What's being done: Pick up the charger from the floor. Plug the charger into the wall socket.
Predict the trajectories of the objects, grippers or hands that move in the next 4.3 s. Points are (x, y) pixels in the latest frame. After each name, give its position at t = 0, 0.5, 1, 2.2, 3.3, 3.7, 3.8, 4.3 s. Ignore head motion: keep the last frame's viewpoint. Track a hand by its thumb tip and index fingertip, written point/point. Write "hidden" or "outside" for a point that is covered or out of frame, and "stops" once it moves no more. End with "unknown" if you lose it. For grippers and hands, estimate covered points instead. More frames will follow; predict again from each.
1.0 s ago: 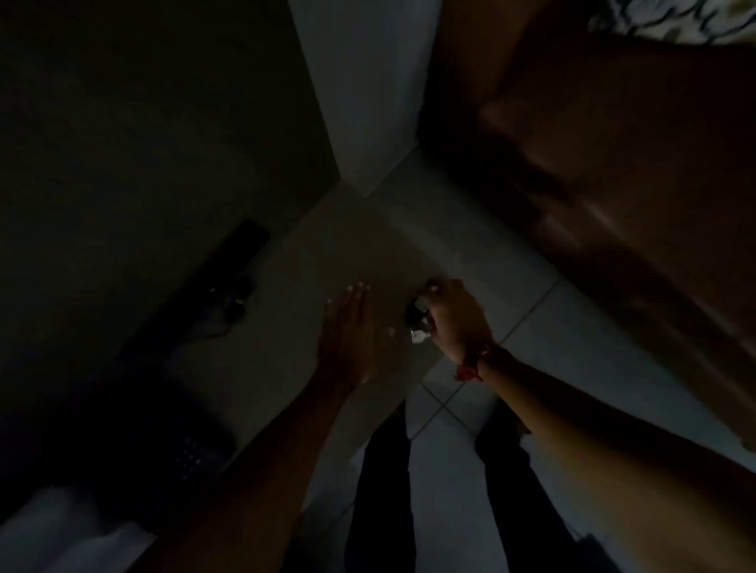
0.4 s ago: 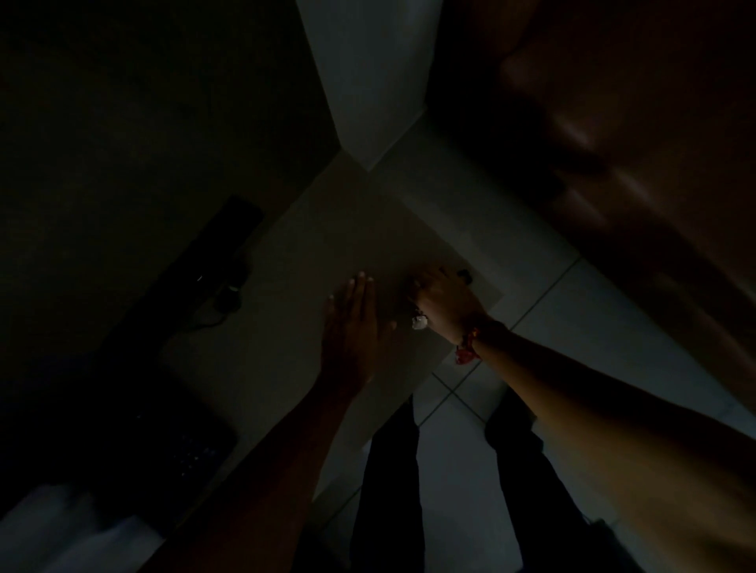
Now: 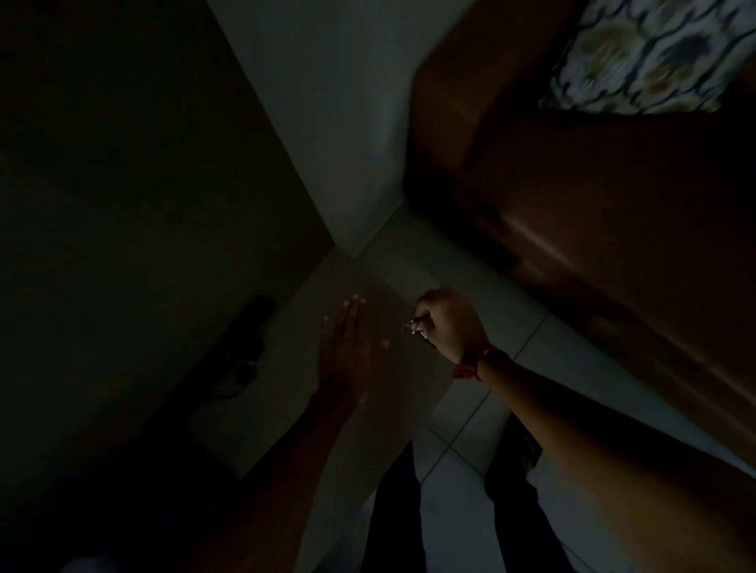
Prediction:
bunch of keys with metal keychain: (416, 327) outside hidden hidden hidden hidden hidden hidden
left hand: (381, 339)/(358, 301) outside unknown
right hand: (419, 321)/(421, 322) outside unknown

